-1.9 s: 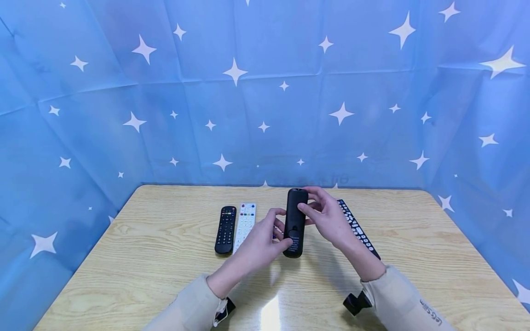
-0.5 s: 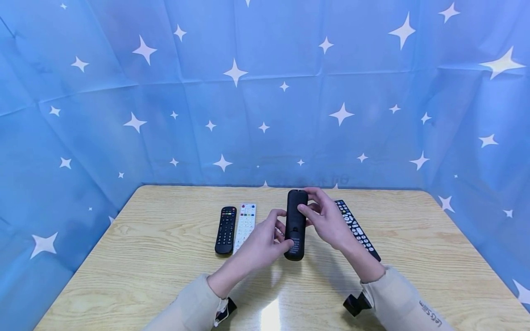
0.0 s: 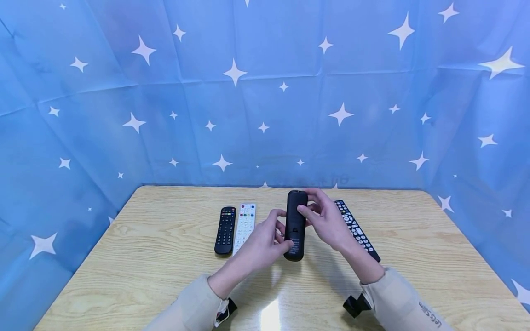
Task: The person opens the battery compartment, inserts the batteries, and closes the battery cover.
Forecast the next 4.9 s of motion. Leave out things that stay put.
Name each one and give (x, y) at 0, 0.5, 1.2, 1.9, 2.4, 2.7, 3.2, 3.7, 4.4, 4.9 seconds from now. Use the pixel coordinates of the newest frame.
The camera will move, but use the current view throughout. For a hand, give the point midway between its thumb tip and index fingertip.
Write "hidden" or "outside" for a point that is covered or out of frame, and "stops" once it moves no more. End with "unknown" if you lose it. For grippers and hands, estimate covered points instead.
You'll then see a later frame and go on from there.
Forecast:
rounded black remote: (296, 225) (296, 226) (300, 228) (301, 227) (297, 227) (295, 226) (295, 224) (296, 226) (308, 231) (321, 234)
left hand: (297, 229) (297, 230) (296, 234) (302, 236) (303, 237) (301, 235) (301, 234) (304, 236) (300, 243) (295, 248)
right hand: (306, 199) (306, 199) (310, 202) (311, 200) (307, 201) (305, 201) (303, 203) (301, 205) (311, 211) (320, 214)

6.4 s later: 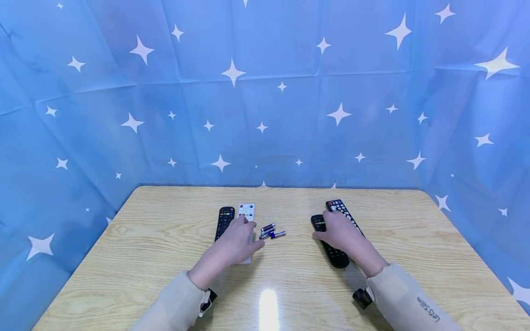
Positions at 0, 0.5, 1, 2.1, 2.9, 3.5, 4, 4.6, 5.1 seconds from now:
white remote: (246, 231) (246, 231) (247, 232) (250, 242) (252, 234) (259, 232) (262, 228) (269, 224) (273, 222)
left hand: (266, 234) (260, 233) (258, 230) (259, 229) (260, 222) (267, 218) (269, 214) (274, 211) (276, 209)
right hand: (325, 227) (320, 224) (318, 226) (314, 228) (312, 230) (308, 230) (303, 232) (292, 235) (285, 234)

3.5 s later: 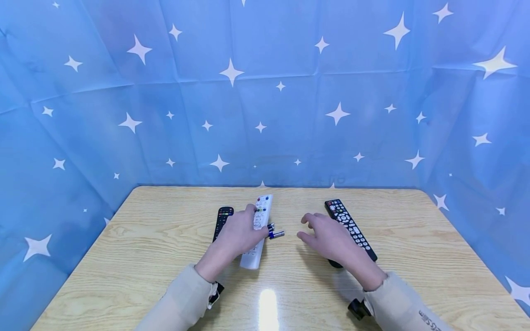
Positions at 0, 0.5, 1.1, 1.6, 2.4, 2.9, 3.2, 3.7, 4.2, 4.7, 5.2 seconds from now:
white remote: (258, 232) (261, 228) (267, 225) (271, 222) (272, 218) (271, 217) (272, 217) (273, 217) (273, 217) (270, 217) (259, 215)
white battery cover: hidden hidden hidden hidden (281, 235) (281, 234) (281, 234) (283, 234) (286, 231) (287, 223) (293, 226)
left hand: (266, 218) (268, 214) (273, 211) (275, 208) (272, 203) (272, 201) (271, 201) (273, 202) (273, 202) (270, 201) (259, 201)
right hand: (307, 230) (302, 231) (290, 234) (284, 234) (282, 229) (281, 229) (281, 230) (283, 233) (285, 229) (291, 221) (295, 227)

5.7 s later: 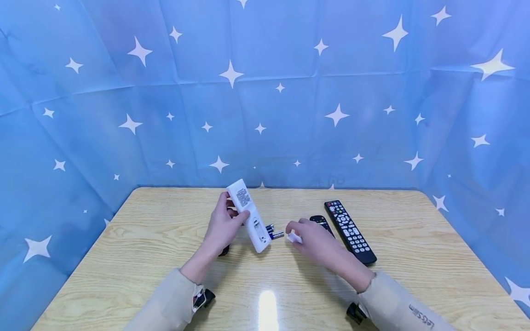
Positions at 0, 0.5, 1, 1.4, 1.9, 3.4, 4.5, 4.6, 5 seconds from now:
white remote: (249, 216) (243, 217) (240, 219) (238, 219) (238, 219) (241, 219) (245, 220) stops
blue and silver battery: (277, 235) (277, 235) (277, 235) (277, 235) (274, 236) (269, 233) (264, 234) stops
left hand: (250, 203) (243, 204) (239, 206) (238, 206) (238, 206) (240, 206) (244, 206) stops
right hand: (296, 240) (299, 251) (295, 246) (286, 240) (281, 239) (274, 236) (265, 237) stops

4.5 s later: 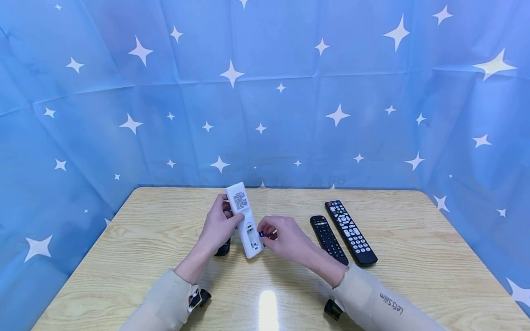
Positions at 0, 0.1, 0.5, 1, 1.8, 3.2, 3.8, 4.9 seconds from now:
white remote: (245, 220) (245, 220) (246, 221) (248, 221) (252, 221) (253, 221) (255, 223) (251, 224)
blue and silver battery: (264, 234) (264, 235) (263, 234) (264, 234) (259, 241) (259, 242) (260, 244) (254, 243)
right hand: (266, 237) (266, 237) (264, 236) (262, 235) (261, 233) (263, 225) (264, 226) (267, 222)

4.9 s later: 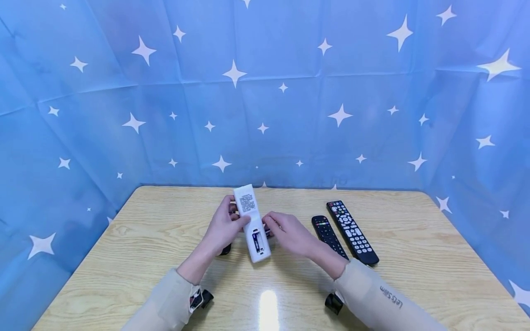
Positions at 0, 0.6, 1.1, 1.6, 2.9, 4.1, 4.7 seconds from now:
right hand: (269, 222) (274, 236) (273, 241) (275, 246) (275, 239) (269, 239) (268, 239)

